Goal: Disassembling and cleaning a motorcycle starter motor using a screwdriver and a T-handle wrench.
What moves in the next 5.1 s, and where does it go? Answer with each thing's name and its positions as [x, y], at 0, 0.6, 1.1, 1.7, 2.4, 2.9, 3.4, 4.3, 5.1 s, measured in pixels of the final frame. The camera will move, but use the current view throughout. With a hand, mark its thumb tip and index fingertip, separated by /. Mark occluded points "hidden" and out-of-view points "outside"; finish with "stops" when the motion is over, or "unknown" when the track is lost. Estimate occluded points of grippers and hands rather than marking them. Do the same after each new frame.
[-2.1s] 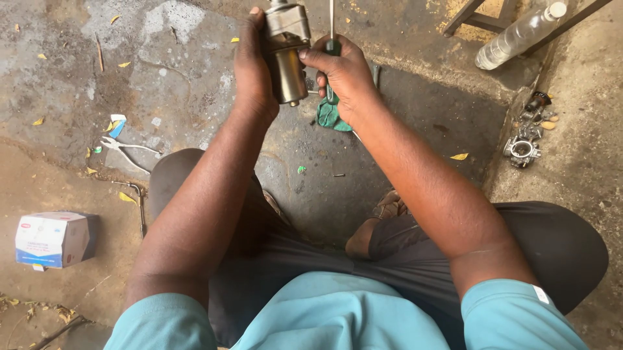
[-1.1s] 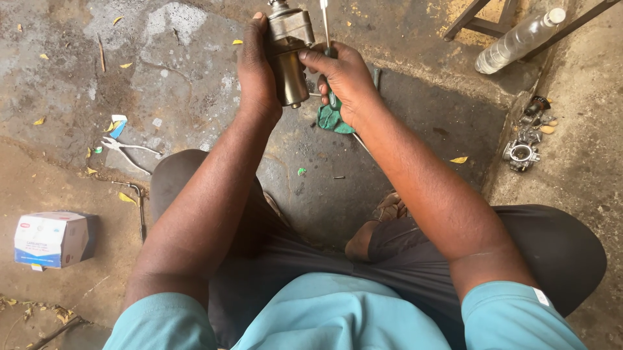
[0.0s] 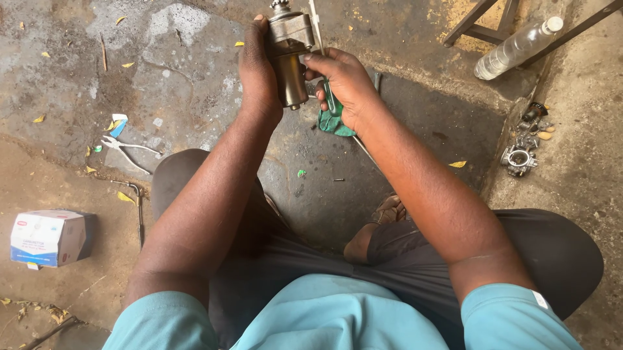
starter motor gear housing with armature: [289, 30] [248, 25] [223, 11] [272, 2] [238, 19] [203, 0] outside [200, 5] [206, 9]
cylindrical metal motor casing: [290, 80] [268, 68] [249, 48] [283, 51] [261, 53] [225, 41] [225, 40] [229, 42] [236, 44]
green-handled screwdriver: [323, 56] [342, 114] [313, 55] [318, 64] [291, 65] [282, 78] [283, 81] [281, 76] [282, 83]
left hand: [255, 25]/[277, 30] [220, 15]/[251, 26] [191, 11]/[254, 2] [230, 2]/outside [224, 3]/[245, 7] outside outside outside outside
right hand: [307, 63]/[310, 65] [335, 122]/[342, 119] [300, 56]/[301, 64] [287, 71]/[302, 58] [275, 80]/[292, 45] [274, 86]/[271, 61] [283, 75]/[265, 62] [281, 76]/[280, 75] [284, 78]/[282, 74]

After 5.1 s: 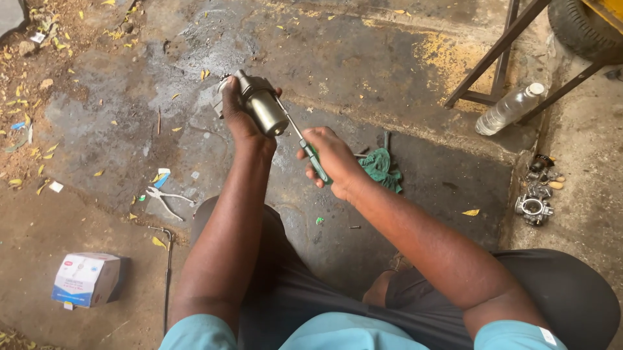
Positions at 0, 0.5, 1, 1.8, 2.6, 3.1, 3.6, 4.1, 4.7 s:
starter motor gear housing with armature: [247, 88] [248, 88] [250, 88] [250, 90] [295, 102] [294, 102] [293, 102] [296, 105] [290, 102]
cylindrical metal motor casing: [268, 113] [267, 112] [267, 112] [268, 115] [303, 135] [302, 135] [302, 135] [303, 140] [292, 136]
green-handled screwdriver: [303, 142] [305, 140] [303, 143] [304, 146] [338, 127] [330, 130] [334, 131] [338, 133] [321, 128]
left hand: [231, 80]/[244, 78] [231, 79]/[241, 79] [232, 80]/[242, 80] [233, 82]/[244, 81] [293, 93]/[303, 96] [294, 94]/[301, 97] [292, 94]/[301, 97] [292, 96]/[303, 98] [272, 90]/[295, 93]
right hand: [304, 139]/[303, 136] [305, 143]/[302, 136] [299, 144]/[302, 138] [306, 140]/[299, 140] [323, 120]/[320, 125] [320, 124]/[315, 128] [321, 122]/[317, 124] [322, 125]/[319, 125] [304, 121]/[299, 125]

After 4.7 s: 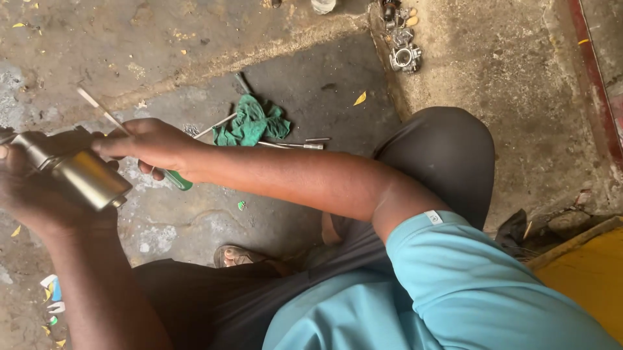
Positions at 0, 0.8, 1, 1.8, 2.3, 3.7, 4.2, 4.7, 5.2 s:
starter motor gear housing with armature: [47, 148] [42, 150] [51, 147] [49, 149] [70, 138] [81, 133] [79, 139] [57, 158] [88, 157]
cylindrical metal motor casing: [93, 179] [92, 182] [102, 178] [81, 175] [98, 161] [107, 174] [107, 178] [116, 172] [231, 194]
green-handled screwdriver: [134, 138] [128, 140] [140, 138] [251, 143] [165, 136] [150, 151] [147, 155] [165, 148] [245, 178]
left hand: [3, 153]/[38, 134] outside/[33, 136] [14, 152]/[40, 134] [18, 143]/[42, 135] [45, 134]/[73, 126] [68, 127]/[74, 144] [55, 133]/[65, 139] [12, 156]/[36, 148] [48, 152]/[64, 150]
right hand: [100, 149]/[107, 153] [108, 158]/[110, 158] [119, 156]/[122, 158] [250, 152]/[254, 146] [116, 141]/[140, 132] [114, 164]/[141, 161] [117, 168]/[139, 167] [143, 156]/[155, 161] [236, 192]/[248, 184]

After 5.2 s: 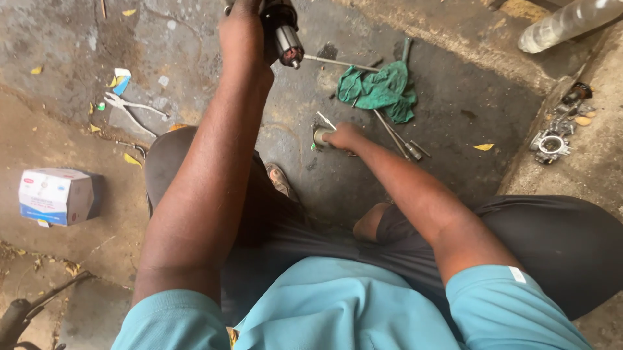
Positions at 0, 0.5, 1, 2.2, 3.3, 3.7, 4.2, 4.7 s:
starter motor gear housing with armature: [275, 17] [289, 25] [289, 1] [297, 7] [305, 7] outside outside outside
green-handled screwdriver: [338, 131] [328, 123] [323, 47] [323, 64] [327, 67] [357, 41] [361, 38] [346, 46]
left hand: outside outside/[278, 3] outside outside outside/[310, 4] outside outside outside
right hand: [323, 136]/[335, 138] [322, 134]/[332, 119] [309, 28]/[302, 50] [298, 39]/[303, 54] [310, 37]/[308, 55] outside/[318, 23] outside/[321, 23] [336, 1]/[324, 26]

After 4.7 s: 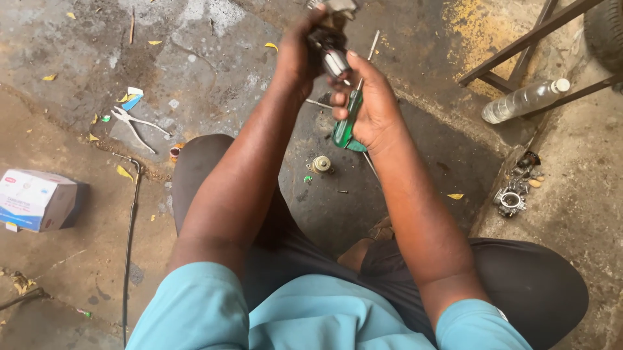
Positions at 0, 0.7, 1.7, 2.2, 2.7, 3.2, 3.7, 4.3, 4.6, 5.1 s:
starter motor gear housing with armature: [331, 24] [293, 13] [290, 13] [290, 13] [292, 13] [288, 25] [269, 30] [185, 176] [189, 177] [201, 183]
green-handled screwdriver: [358, 89] [327, 75] [355, 56] [356, 55] [357, 53] [363, 62] [347, 75] [287, 170] [280, 164] [293, 189]
left hand: [319, 10]/[336, 27] outside outside outside outside [289, 2]/[298, 5] [271, 17]/[270, 10] [199, 181]/[180, 152] [207, 172]/[195, 161] [220, 174]/[204, 174]
right hand: [355, 56]/[342, 72] [321, 90]/[320, 58] [353, 66]/[353, 40] [354, 65]/[355, 39] [356, 65]/[357, 40] [353, 69]/[354, 39] [341, 85]/[344, 62] [287, 184]/[269, 166] [275, 173]/[255, 156] [294, 201]/[270, 178]

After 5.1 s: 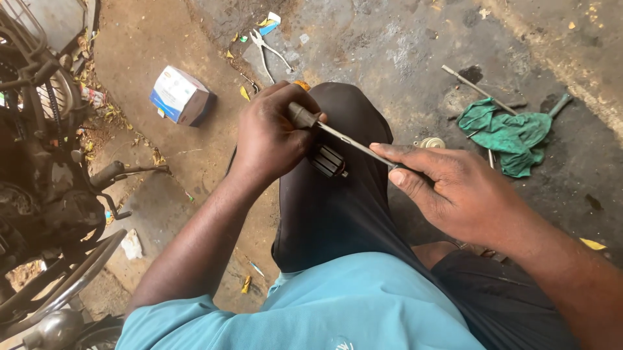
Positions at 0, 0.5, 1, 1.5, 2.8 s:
starter motor gear housing with armature: [303, 122] [297, 123] [298, 122] [305, 122] [315, 175]
green-handled screwdriver: [391, 164] [389, 165] [390, 166] [384, 169] [401, 218]
left hand: [323, 119]/[308, 114] [322, 118]/[305, 115] [322, 119]/[306, 115] [323, 119]/[307, 118] [334, 164]/[323, 162]
right hand: [388, 177]/[372, 142] [385, 179]/[372, 147] [384, 179]/[371, 148] [376, 183]/[358, 144] [397, 230]/[381, 203]

